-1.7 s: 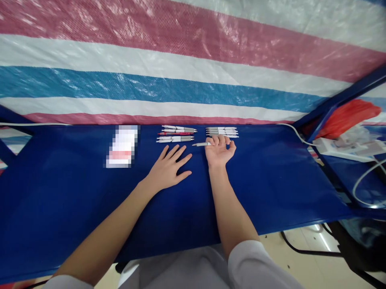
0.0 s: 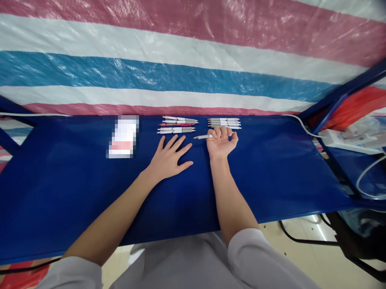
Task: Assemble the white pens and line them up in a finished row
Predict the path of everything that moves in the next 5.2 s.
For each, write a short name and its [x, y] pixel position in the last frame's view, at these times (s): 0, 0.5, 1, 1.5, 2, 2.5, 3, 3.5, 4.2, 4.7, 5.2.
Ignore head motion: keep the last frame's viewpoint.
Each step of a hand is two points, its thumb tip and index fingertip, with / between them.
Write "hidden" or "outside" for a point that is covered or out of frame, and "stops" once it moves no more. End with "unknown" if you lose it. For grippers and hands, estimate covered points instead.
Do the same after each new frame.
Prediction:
white pen with grey grip: [209, 136] [209, 136] [208, 137] [207, 136] [209, 139] [202, 137] [202, 136] [190, 144] [221, 131] [222, 128] [222, 127]
right hand: [235, 130]/[229, 137] [234, 130]/[229, 137] [232, 129]/[228, 137] [233, 129]/[227, 138] [235, 131]/[229, 137] [232, 126]/[221, 134] [220, 125]/[218, 118] [197, 147]/[189, 145] [222, 133]/[215, 132] [222, 130]/[215, 130] [221, 129]/[214, 129]

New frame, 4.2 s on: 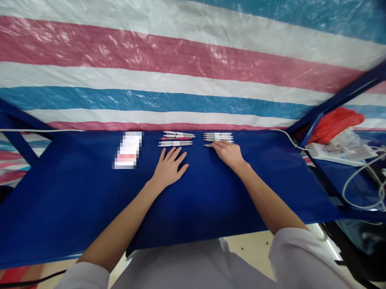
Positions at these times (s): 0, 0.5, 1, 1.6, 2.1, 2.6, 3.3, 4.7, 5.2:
white pen barrel: [171, 144] [171, 144] [171, 144] [171, 144] [171, 144] [176, 144] [175, 149] [187, 157] [185, 156]
left hand: [187, 164]/[188, 154] [187, 165]/[187, 154] [187, 165]/[187, 154] [181, 166]/[181, 155] [178, 169]/[178, 157] [179, 149]/[183, 144] [177, 148]/[182, 148] [191, 154]/[192, 156] [190, 152]/[192, 151]
right hand: [217, 147]/[211, 145] [217, 144]/[211, 144] [216, 143]/[210, 143] [196, 157]/[193, 149] [185, 167]/[184, 156] [187, 164]/[185, 156] [189, 163]/[186, 157] [195, 138]/[196, 137] [198, 138]/[198, 136]

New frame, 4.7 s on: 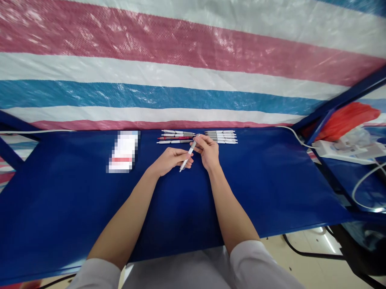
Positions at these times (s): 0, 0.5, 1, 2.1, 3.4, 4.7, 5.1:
left hand: [191, 155]/[192, 157] [190, 153]/[192, 151] [191, 155]/[192, 149] [190, 157]/[192, 158] [190, 161]/[193, 161] stops

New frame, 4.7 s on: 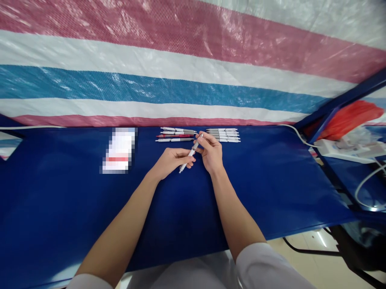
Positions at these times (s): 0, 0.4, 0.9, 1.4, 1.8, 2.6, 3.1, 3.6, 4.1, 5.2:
white pen barrel: [187, 160] [189, 162] [186, 160] [188, 154] [189, 162] [186, 159] [188, 159] [186, 162] [187, 161] [181, 167]
grey pen grip section: [197, 144] [198, 143] [198, 144] [197, 142] [197, 143] [198, 143] [199, 144] [198, 144] [198, 144] [217, 133]
right hand: [199, 138]/[200, 133] [200, 138]/[200, 133] [200, 138]/[201, 135] [201, 136]/[202, 133] [200, 137]/[201, 133] [201, 137]/[202, 133] [202, 136]/[204, 132] [202, 138]/[200, 133] [200, 138]/[199, 133] [222, 130]/[222, 125]

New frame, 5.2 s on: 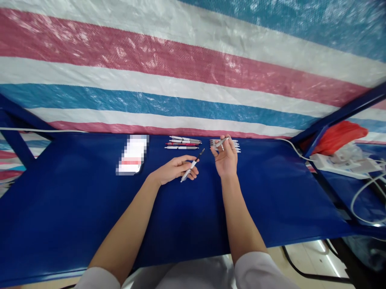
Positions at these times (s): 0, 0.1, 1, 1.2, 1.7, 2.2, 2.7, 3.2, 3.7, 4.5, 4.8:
white pen barrel: [188, 171] [187, 169] [180, 160] [181, 160] [182, 161] [182, 158] [186, 160] [190, 161] [191, 162] [184, 152] [186, 152]
grey pen grip section: [221, 143] [218, 143] [194, 149] [193, 149] [194, 149] stops
thin dark ink refill: hidden hidden [183, 141] [184, 141] [185, 142] [190, 142] [193, 151] [197, 155] [202, 153] stops
left hand: [195, 165]/[198, 162] [191, 161]/[196, 157] [182, 153]/[185, 148] [182, 153]/[186, 147] [183, 154]/[187, 148] [186, 152]/[188, 147] [189, 159]/[191, 153] [193, 162]/[193, 158] [195, 163]/[197, 160] [185, 148]/[184, 145] [187, 150]/[187, 145]
right hand: [225, 141]/[225, 136] [221, 140]/[220, 136] [197, 152]/[192, 154] [197, 151]/[192, 153] [195, 149]/[191, 152] [197, 150]/[197, 143] [200, 150]/[199, 146] [199, 151]/[198, 150] [206, 149]/[206, 144] [210, 145]/[208, 141] [208, 146]/[206, 142]

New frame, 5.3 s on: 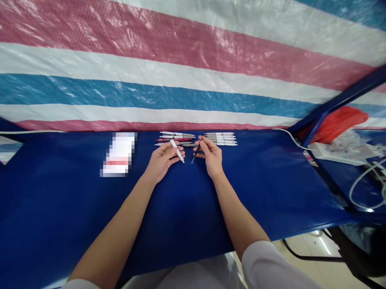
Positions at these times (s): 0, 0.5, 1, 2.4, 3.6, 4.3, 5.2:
white pen barrel: [177, 151] [176, 151] [179, 153] [176, 151] [173, 150] [184, 168] [184, 160]
thin dark ink refill: [197, 152] [195, 155] [195, 155] [194, 151] [197, 152] [205, 148] [191, 152]
left hand: [179, 148]/[178, 144] [179, 151]/[176, 146] [184, 155]/[182, 152] [179, 148]/[176, 142] [176, 147]/[173, 141] [190, 167]/[192, 166] [187, 163]/[190, 157]
right hand: [201, 142]/[199, 137] [199, 143]/[198, 139] [198, 144]/[197, 140] [197, 146]/[193, 142] [204, 141]/[203, 138] [215, 140]/[213, 136] [195, 148]/[195, 145]

